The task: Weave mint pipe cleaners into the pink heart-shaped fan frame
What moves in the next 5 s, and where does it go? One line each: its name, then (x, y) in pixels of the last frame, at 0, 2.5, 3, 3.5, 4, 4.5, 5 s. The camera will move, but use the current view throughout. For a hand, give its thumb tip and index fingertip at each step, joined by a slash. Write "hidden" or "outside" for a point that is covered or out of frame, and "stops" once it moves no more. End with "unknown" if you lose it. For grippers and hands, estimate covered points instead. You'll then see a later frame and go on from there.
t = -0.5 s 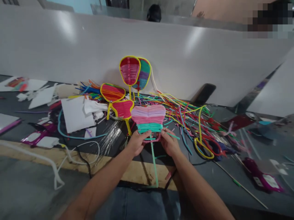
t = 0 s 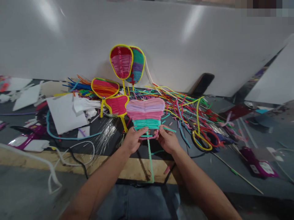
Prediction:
pink and mint heart-shaped pipe cleaner fan: (146, 114) (161, 109) (150, 114) (149, 113) (150, 113) (152, 114) (161, 115)
left hand: (149, 128)/(150, 126) (111, 175)/(113, 151) (150, 123)/(149, 122) (151, 126)/(148, 121) (153, 128)/(150, 123) (157, 127)/(156, 123) (11, 216)/(25, 201)
right hand: (161, 127)/(158, 130) (167, 124)/(167, 126) (161, 126)/(157, 129) (161, 127)/(159, 128) (158, 128)/(157, 131) (159, 128)/(158, 128) (166, 126)/(168, 127)

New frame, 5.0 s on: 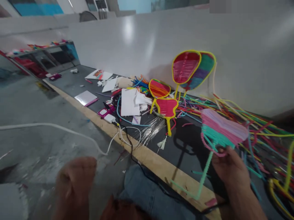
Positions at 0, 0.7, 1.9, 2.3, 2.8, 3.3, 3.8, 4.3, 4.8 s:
pink and mint heart-shaped pipe cleaner fan: (221, 131) (217, 130) (219, 126) (206, 127) (203, 125) (209, 127) (210, 125) (209, 127) (210, 128)
small white power bank with cable: (110, 119) (113, 120) (122, 101) stops
left hand: (101, 152)/(106, 148) (115, 122)/(118, 119) (187, 143)/(177, 125) (210, 139)/(205, 137) (208, 141)/(204, 134) (207, 143)/(205, 136) (205, 138)/(201, 133) (206, 141)/(199, 132) (207, 141)/(200, 133)
right hand: (226, 146)/(228, 148) (224, 146)/(226, 148) (227, 145)/(225, 147) (216, 145)/(210, 144) (216, 144)/(211, 147) (215, 145)/(214, 146) (215, 145)/(213, 144) (210, 145)/(207, 144) (209, 145)/(207, 146)

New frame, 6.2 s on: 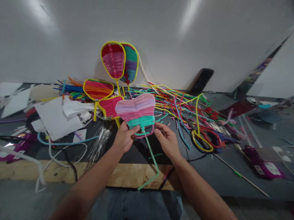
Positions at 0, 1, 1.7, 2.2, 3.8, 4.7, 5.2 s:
pink and mint heart-shaped pipe cleaner fan: (138, 112) (162, 139) (162, 126) (149, 115) (153, 113) (145, 112) (148, 110)
left hand: (142, 126)/(137, 119) (151, 150)/(157, 140) (150, 142)/(153, 136) (144, 128)/(143, 127) (147, 133)/(147, 126) (143, 128)/(141, 122) (143, 128)/(143, 122)
right hand: (155, 130)/(153, 124) (160, 128)/(156, 120) (174, 120)/(174, 114) unknown

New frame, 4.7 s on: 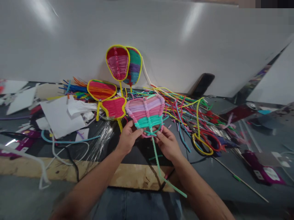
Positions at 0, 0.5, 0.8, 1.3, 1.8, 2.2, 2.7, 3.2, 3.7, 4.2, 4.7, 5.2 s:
pink and mint heart-shaped pipe cleaner fan: (147, 113) (150, 112) (150, 113) (150, 113) (147, 117) (145, 119) (152, 117) (149, 118) (145, 115) stops
left hand: (145, 129)/(143, 123) (145, 129)/(145, 124) (145, 128)/(144, 129) (145, 134)/(148, 133) (145, 127)/(144, 132) (146, 127)/(143, 132) (150, 132)/(148, 134) (147, 130)/(146, 132) (146, 128)/(145, 130) (147, 129)/(147, 129) stops
right hand: (157, 132)/(155, 127) (159, 131)/(157, 127) (160, 130)/(158, 127) (158, 130)/(157, 127) (163, 129)/(166, 118) (148, 141)/(147, 140) (155, 133)/(156, 135) (155, 133)/(155, 134) (149, 139)/(149, 129) (149, 140)/(148, 133) (150, 141)/(148, 137) (152, 137)/(153, 130)

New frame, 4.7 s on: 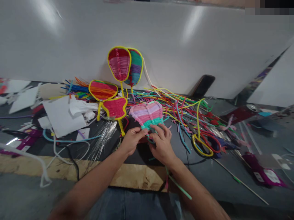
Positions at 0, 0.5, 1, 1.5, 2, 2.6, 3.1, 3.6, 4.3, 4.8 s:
right hand: (151, 141)/(148, 138) (153, 137)/(154, 130) (163, 129)/(159, 130) (163, 134)/(161, 138) (158, 131)/(159, 134) (159, 136)/(155, 131) (155, 139)/(154, 134) (154, 134)/(159, 135) (156, 137)/(157, 135) (155, 133)/(159, 139)

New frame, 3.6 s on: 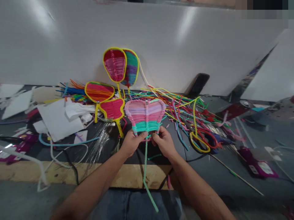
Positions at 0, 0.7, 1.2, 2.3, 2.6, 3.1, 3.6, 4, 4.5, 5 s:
pink and mint heart-shaped pipe cleaner fan: (146, 116) (146, 118) (142, 114) (143, 114) (142, 114) (147, 117) (139, 111) (140, 115) (141, 112) (145, 114)

